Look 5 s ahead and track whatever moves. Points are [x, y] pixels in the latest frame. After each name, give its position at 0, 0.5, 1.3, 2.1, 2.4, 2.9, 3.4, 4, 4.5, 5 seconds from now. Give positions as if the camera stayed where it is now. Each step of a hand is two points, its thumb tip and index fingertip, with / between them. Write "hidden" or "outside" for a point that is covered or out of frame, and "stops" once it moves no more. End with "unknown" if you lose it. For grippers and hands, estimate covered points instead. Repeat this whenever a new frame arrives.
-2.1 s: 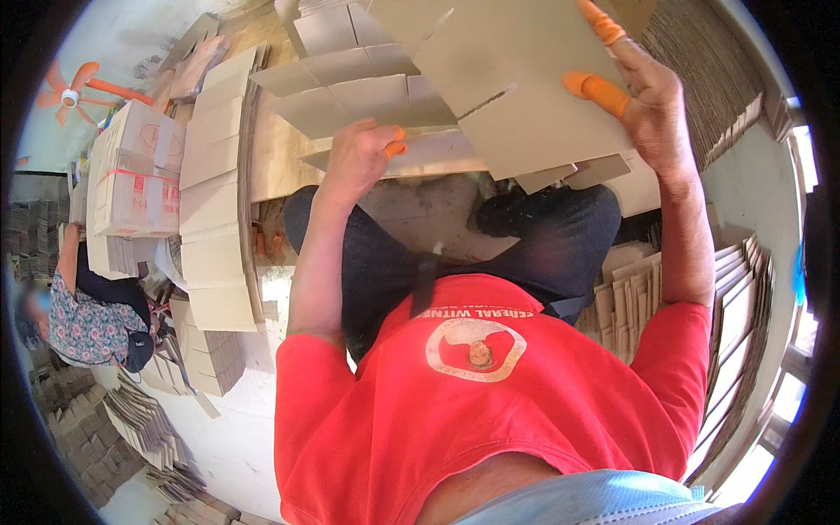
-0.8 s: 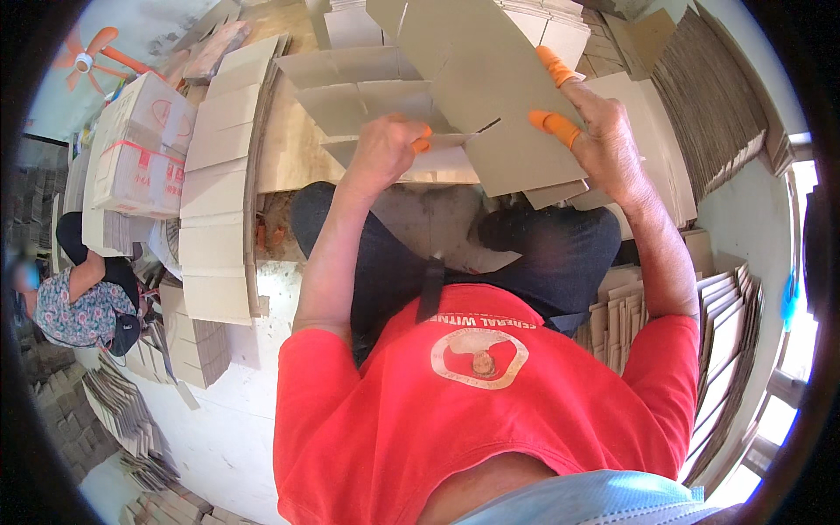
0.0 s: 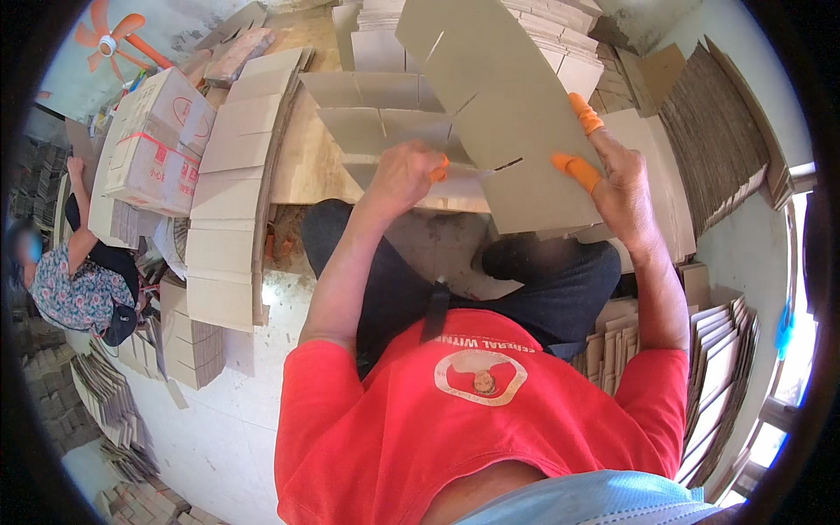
cardboard divider grid: [420, 129] [458, 136] [481, 136] [491, 146] [492, 143] [470, 149] [393, 140] [383, 134] [414, 151] [460, 140]
short slotted cardboard sheet: [501, 112] [477, 117] [467, 147] [466, 158] [467, 156] [475, 154] [504, 212] [507, 215] [510, 217] [506, 205]
short slotted cardboard sheet: [660, 177] [660, 177] [660, 177] [660, 177] [663, 171] [696, 138] [450, 115] [421, 115] [415, 130] [401, 125]
left hand: [440, 174]/[437, 166] [443, 168]/[445, 158] [446, 170]/[445, 157] [421, 174]/[414, 146] [416, 173]/[408, 145] [381, 173]/[376, 153] [382, 168]/[387, 158] [384, 167]/[387, 157] [390, 174]/[393, 163] [393, 169]/[391, 157]
right hand: [563, 162]/[570, 100] [523, 165]/[507, 108] [505, 186]/[489, 141] [646, 226]/[668, 213] [673, 208]/[687, 197] [731, 150]/[748, 119] [511, 119]/[503, 60] [484, 126]/[475, 75] [477, 143]/[462, 96] [445, 137]/[421, 96]

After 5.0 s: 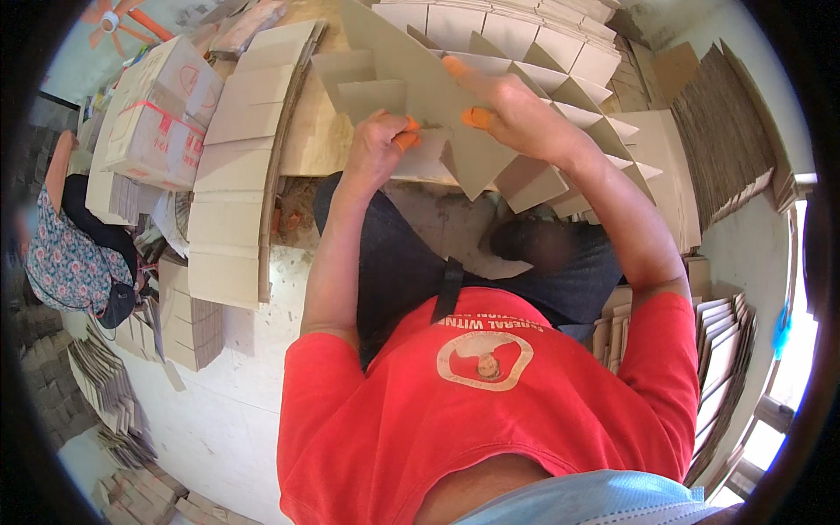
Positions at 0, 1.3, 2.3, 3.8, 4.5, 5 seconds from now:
cardboard divider grid: [479, 118] [465, 102] [257, 132] stops
short slotted cardboard sheet: [665, 171] [665, 171] [665, 171] [650, 111] [623, 105] [620, 121]
long slotted cardboard strip: [505, 35] [505, 35] [505, 35] [490, 67] [491, 86] [490, 129]
left hand: [414, 141]/[413, 129] [403, 100]/[412, 88] [410, 94]/[398, 77] [552, 76]/[550, 79] [571, 111]/[570, 113] [555, 136]/[553, 136]
right hand: [474, 110]/[452, 68] [531, 117]/[531, 107] [647, 209]/[674, 197] [675, 115]/[700, 96] [638, 130]/[658, 94] [630, 155]/[657, 110]

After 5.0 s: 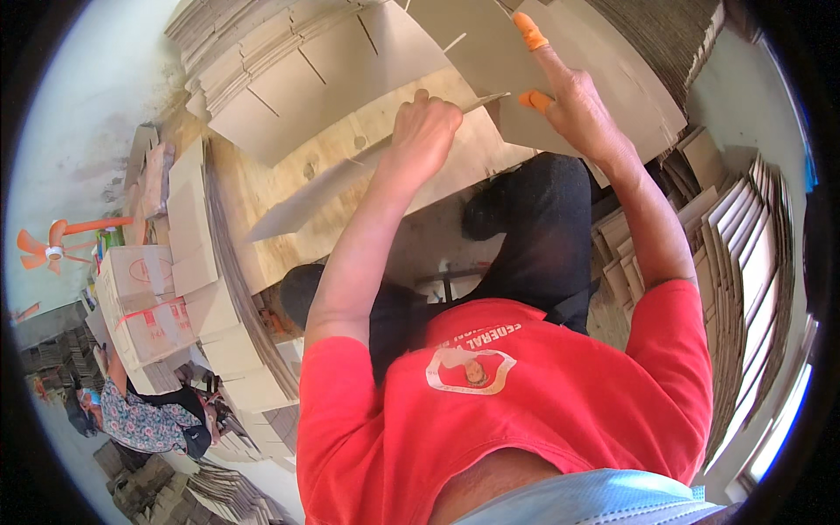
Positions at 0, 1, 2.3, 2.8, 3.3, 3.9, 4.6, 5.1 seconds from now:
short slotted cardboard sheet: [496, 59] [510, 28] [502, 43] [493, 45] [503, 41] [500, 33] [499, 41] [486, 37]
long slotted cardboard strip: [367, 171] [431, 160] [440, 183] [453, 187] [454, 198] [453, 198] [454, 213] [451, 217]
long slotted cardboard strip: [331, 81] [335, 60] [373, 89] [419, 121] [415, 108] [415, 113] [422, 141] [415, 164]
long slotted cardboard strip: hidden hidden [342, 61] [342, 61] [342, 61] [347, 62] [344, 80] [337, 91]
left hand: [441, 122]/[439, 124] [386, 42]/[366, 18] [451, 77]/[451, 73] [387, 34]/[361, 7] [371, 22]/[367, 6] [366, 14]/[374, 10] [382, 31]/[387, 31] [361, 33]/[368, 31]
right hand: [533, 92]/[525, 19] [540, 121]/[557, 58] [540, 136]/[531, 73] [546, 144]/[536, 82] [552, 141]/[539, 73] [554, 142]/[541, 75] [559, 153]/[544, 94] [566, 160]/[548, 100]

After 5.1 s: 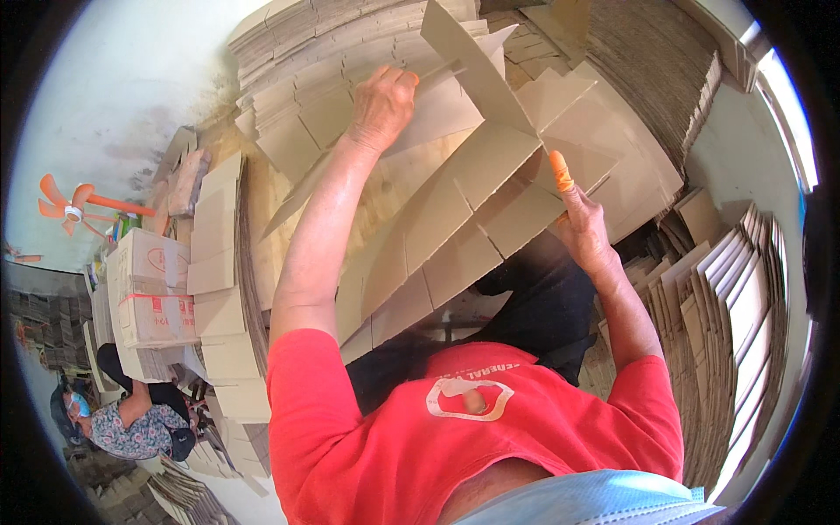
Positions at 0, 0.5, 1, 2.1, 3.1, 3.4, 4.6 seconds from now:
short slotted cardboard sheet: [509, 105] [513, 105] [509, 106] [483, 129] [515, 148] [517, 150] [551, 212]
long slotted cardboard strip: [462, 262] [463, 264] [463, 265] [449, 247] [448, 207] [447, 209] [410, 246]
long slotted cardboard strip: [440, 203] [441, 205] [442, 205] [437, 202] [416, 177] [415, 179] [372, 218]
long slotted cardboard strip: [387, 134] [389, 135] [390, 135] [380, 156] [372, 162] [370, 165] [310, 207]
short slotted cardboard sheet: [617, 144] [617, 144] [617, 144] [617, 144] [617, 144] [605, 151] [459, 164]
left hand: [407, 88]/[412, 88] [414, 96]/[420, 96] [409, 100]/[416, 97] [407, 125]/[396, 110] [382, 249]/[367, 230] [380, 247]/[364, 227] [374, 172]/[354, 160]
right hand: [568, 218]/[554, 162] [567, 217]/[555, 165] [569, 217]/[554, 164] [557, 191]/[528, 145] [613, 166]/[634, 136] [626, 160]/[644, 141] [528, 162]/[493, 124]

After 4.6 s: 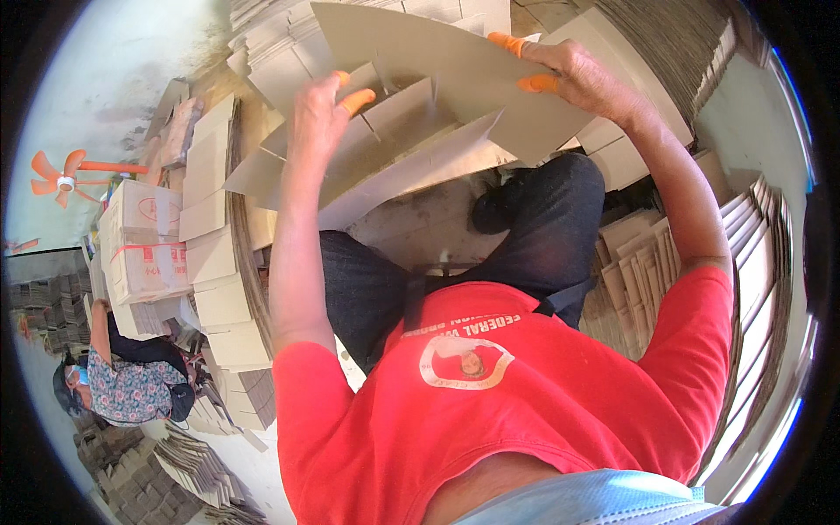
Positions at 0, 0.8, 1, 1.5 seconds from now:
short slotted cardboard sheet: [558, 131] [566, 117] [568, 119] [514, 77]
long slotted cardboard strip: [407, 171] [417, 159] [431, 151] [448, 137]
long slotted cardboard strip: [367, 142] [332, 142] [352, 127] [409, 101]
long slotted cardboard strip: [302, 131] [312, 111] [312, 106] [359, 85]
short slotted cardboard sheet: [459, 72] [444, 67] [446, 75] [455, 100]
left hand: [370, 95]/[348, 83] [423, 120]/[400, 110] [432, 128]/[424, 124] [413, 140]/[388, 117]
right hand: [533, 84]/[496, 43] [501, 78]/[453, 37] [495, 95]/[462, 69] [619, 84]/[635, 61]

